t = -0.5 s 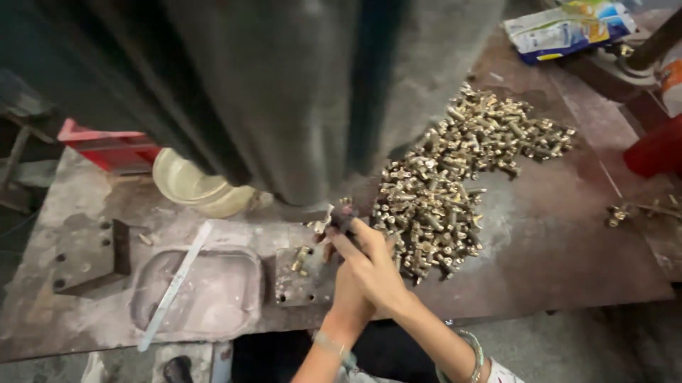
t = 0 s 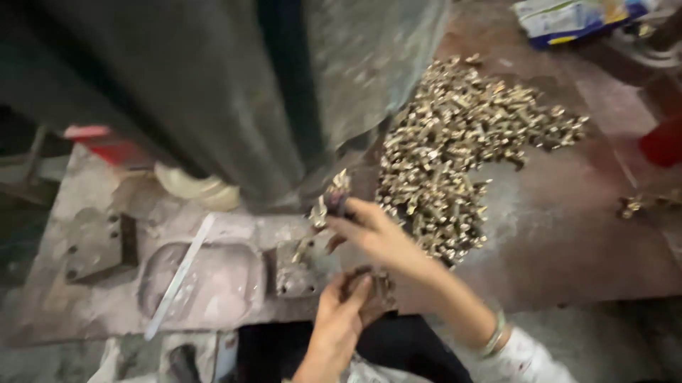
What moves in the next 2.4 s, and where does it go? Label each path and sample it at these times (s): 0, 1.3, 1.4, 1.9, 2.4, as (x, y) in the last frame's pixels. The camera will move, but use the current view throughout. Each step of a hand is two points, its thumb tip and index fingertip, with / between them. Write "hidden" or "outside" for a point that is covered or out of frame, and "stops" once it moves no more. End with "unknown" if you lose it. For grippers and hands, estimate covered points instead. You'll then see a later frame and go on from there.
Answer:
handful of small brass fittings: (374, 285) hidden hidden hidden (246, 302)
left hand: (370, 283)/(370, 275) (315, 281)/(315, 261) (337, 275)/(343, 257) (372, 305)/(373, 287) (233, 307)/(240, 302)

